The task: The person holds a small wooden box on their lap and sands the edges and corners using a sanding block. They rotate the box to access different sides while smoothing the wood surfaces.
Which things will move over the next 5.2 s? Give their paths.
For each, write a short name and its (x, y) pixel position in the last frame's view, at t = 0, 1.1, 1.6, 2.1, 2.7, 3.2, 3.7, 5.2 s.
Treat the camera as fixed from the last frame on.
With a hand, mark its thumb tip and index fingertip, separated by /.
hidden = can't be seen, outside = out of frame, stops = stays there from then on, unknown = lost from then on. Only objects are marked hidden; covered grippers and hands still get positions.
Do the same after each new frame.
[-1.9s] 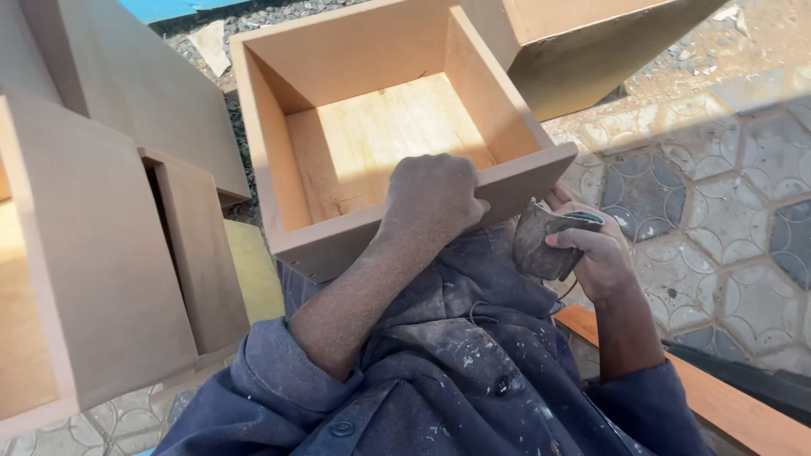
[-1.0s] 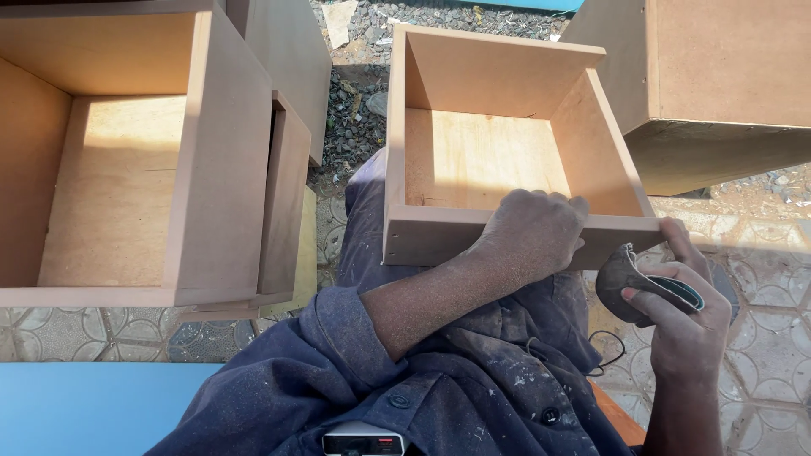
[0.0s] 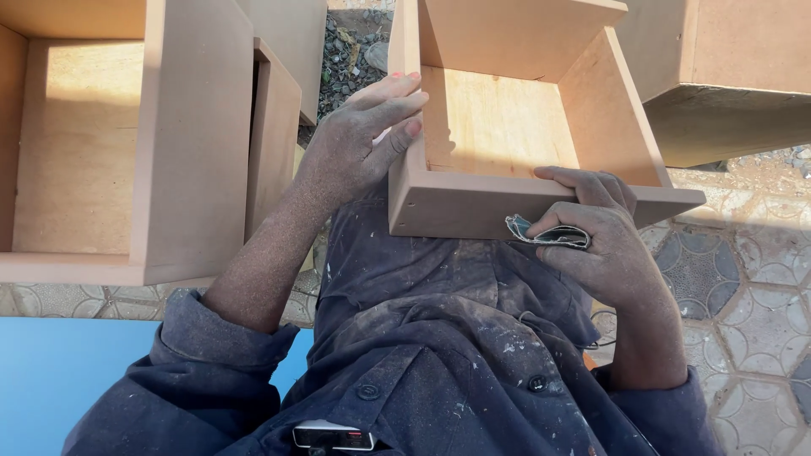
small open wooden drawer box: (513, 114) (524, 115) (522, 123) (527, 122) (527, 126) (525, 126) (524, 118) (493, 121)
folded sandpaper with teal backing: (549, 234) (494, 244) (519, 254) (515, 257) (513, 258) (510, 261) (616, 247) (585, 248)
left hand: (414, 125)/(425, 99) (419, 147)/(431, 122) (436, 109)/(440, 92) (452, 221)/(457, 203) (421, 177)/(442, 165) (450, 242)/(464, 151) (562, 270)/(512, 200) (524, 250)/(468, 201)
right hand: (534, 251)/(529, 240) (488, 264)/(480, 251) (506, 274)/(501, 260) (504, 278)/(493, 264) (505, 279)/(496, 263) (506, 279)/(497, 265) (592, 270)/(591, 259) (561, 272)/(569, 239)

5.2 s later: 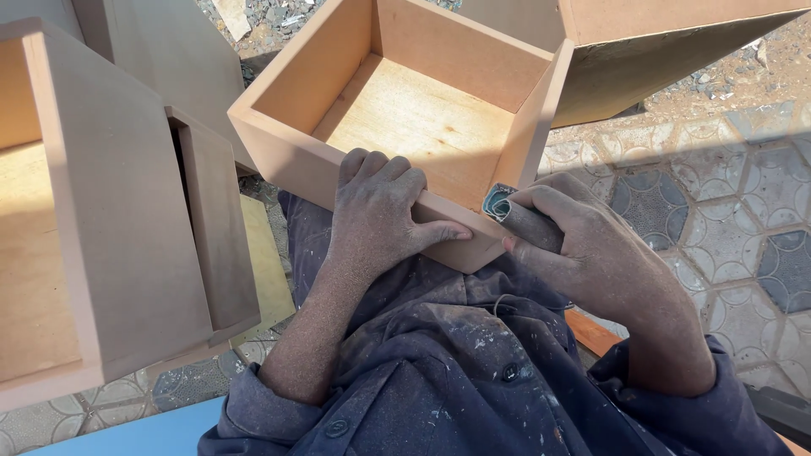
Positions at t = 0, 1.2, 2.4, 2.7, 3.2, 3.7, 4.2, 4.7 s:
small open wooden drawer box: (405, 127) (401, 130) (386, 128) (388, 123) (386, 126) (391, 124) (382, 125) (397, 113)
folded sandpaper with teal backing: (520, 218) (479, 225) (470, 225) (468, 227) (487, 248) (464, 216) (435, 168) (493, 100)
left hand: (470, 235)/(406, 206) (473, 248)/(415, 213) (440, 215)/(412, 208) (444, 221)/(417, 202) (463, 240)/(416, 206) (447, 233)/(416, 211) (469, 232)/(396, 122) (491, 246)/(497, 204)
right hand: (504, 245)/(505, 214) (479, 248)/(478, 239) (469, 255)/(456, 207) (469, 266)/(453, 209) (488, 283)/(471, 230) (465, 256)/(451, 199) (430, 180)/(454, 177) (490, 103)/(506, 120)

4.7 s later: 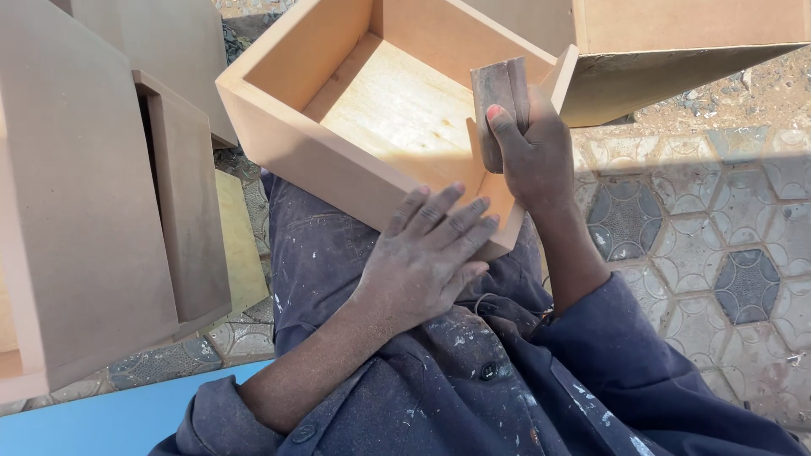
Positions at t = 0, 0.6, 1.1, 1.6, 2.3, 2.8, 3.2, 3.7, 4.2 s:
small open wooden drawer box: (399, 111) (420, 122) (417, 119) (416, 127) (412, 127) (410, 124) (406, 123) (375, 142) (378, 139)
folded sandpaper with teal backing: (501, 108) (487, 109) (488, 115) (487, 118) (484, 116) (485, 116) (651, 135) (632, 185) (572, 220)
left hand: (486, 263)/(496, 220) (414, 212)/(424, 185) (483, 270)/(506, 243) (385, 196)/(378, 159) (397, 205)/(375, 169) (382, 194)/(322, 130) (390, 198)/(300, 158) (430, 250)/(356, 258) (379, 281)/(330, 279)
right hand: (497, 110)/(512, 130) (482, 118)/(512, 133) (482, 123)/(506, 135) (486, 121)/(504, 139) (479, 125)/(509, 142) (479, 123)/(509, 142) (617, 141)/(653, 113) (596, 191)/(609, 157) (575, 215)/(570, 200)

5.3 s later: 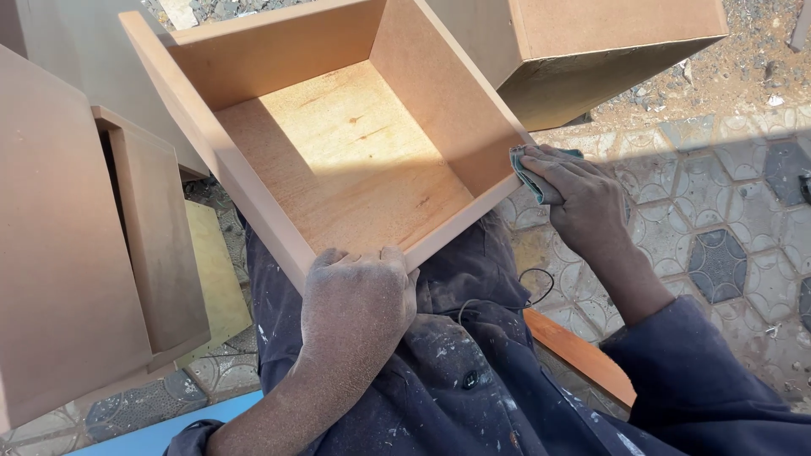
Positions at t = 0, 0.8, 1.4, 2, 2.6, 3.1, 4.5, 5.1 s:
folded sandpaper with teal backing: (539, 174) (528, 173) (518, 161) (499, 170) (449, 220) (425, 229) (417, 257) (390, 325)
left hand: (411, 276)/(389, 281) (408, 251)/(381, 252) (409, 246)/(379, 252) (396, 216)/(390, 190) (381, 229)/(392, 192) (321, 171)/(312, 211) (318, 178)/(312, 216) (317, 159)/(294, 207)
right hand: (548, 184)/(521, 157) (531, 174)/(505, 160) (513, 160)/(491, 150) (489, 171)/(477, 156) (440, 227)/(418, 213) (410, 239)/(389, 227) (401, 273)/(385, 261) (378, 339)/(381, 333)

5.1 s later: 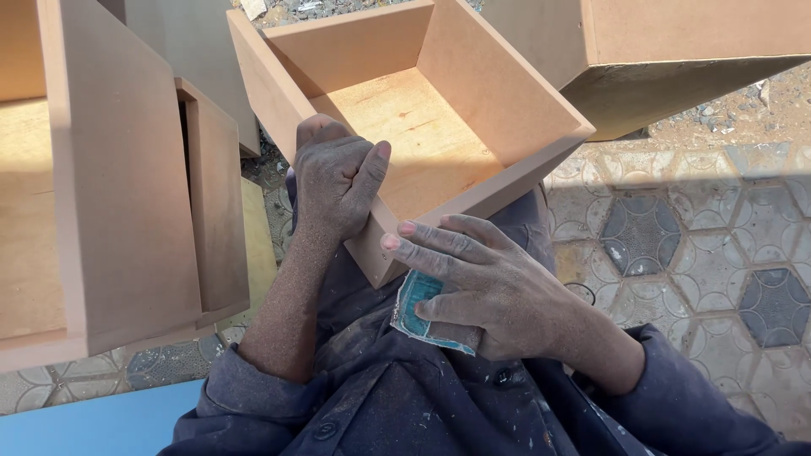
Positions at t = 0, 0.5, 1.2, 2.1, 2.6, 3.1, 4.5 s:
small open wooden drawer box: (399, 132) (405, 129) (403, 112) (396, 110) (396, 116) (398, 118) (379, 126)
folded sandpaper with teal backing: (435, 313) (582, 190) (571, 184) (520, 222) (580, 192) (506, 246) (420, 322)
left hand: (383, 143)/(355, 188) (435, 203)/(415, 204) (458, 197)/(421, 204) (470, 184)/(445, 196) (450, 162)/(435, 182) (435, 144)/(428, 168) (416, 118)/(426, 136)
right hand: (423, 324)/(425, 320) (611, 197)/(577, 186) (601, 194)/(561, 190) (522, 225)/(505, 227) (594, 203)/(566, 193) (497, 252)/(494, 251) (424, 321)/(406, 332)

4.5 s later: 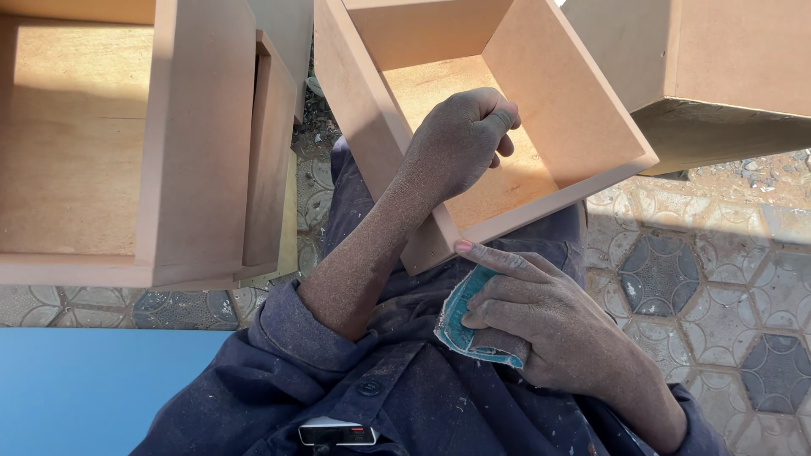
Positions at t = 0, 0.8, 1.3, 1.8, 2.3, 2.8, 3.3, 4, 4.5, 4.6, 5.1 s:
small open wooden drawer box: (469, 120) (488, 124) (497, 127) (500, 129) (501, 126) (497, 131) (495, 132) (487, 132) (458, 125) (456, 123) (453, 119)
folded sandpaper with teal backing: (479, 320) (513, 265) (525, 258) (523, 263) (526, 260) (524, 261) (524, 262) (543, 262) (571, 249) stops
left hand: (510, 119)/(513, 138) (448, 248)/(457, 209) (437, 262)/(478, 243) (455, 222)/(446, 180) (471, 255)/(459, 210) (478, 285)/(482, 243) (403, 176)/(425, 155) (445, 242)/(436, 165) (525, 245)/(481, 184) (521, 242)/(481, 184) (517, 232)/(490, 189)
right hand: (484, 321)/(463, 328) (503, 293)/(501, 267) (515, 260)/(510, 258) (520, 262)/(509, 262) (514, 265)/(509, 260) (512, 264)/(508, 260) (513, 264)/(509, 260) (527, 278)/(527, 267) (561, 273)/(555, 233) (551, 271)/(550, 237) (553, 263)/(548, 245)

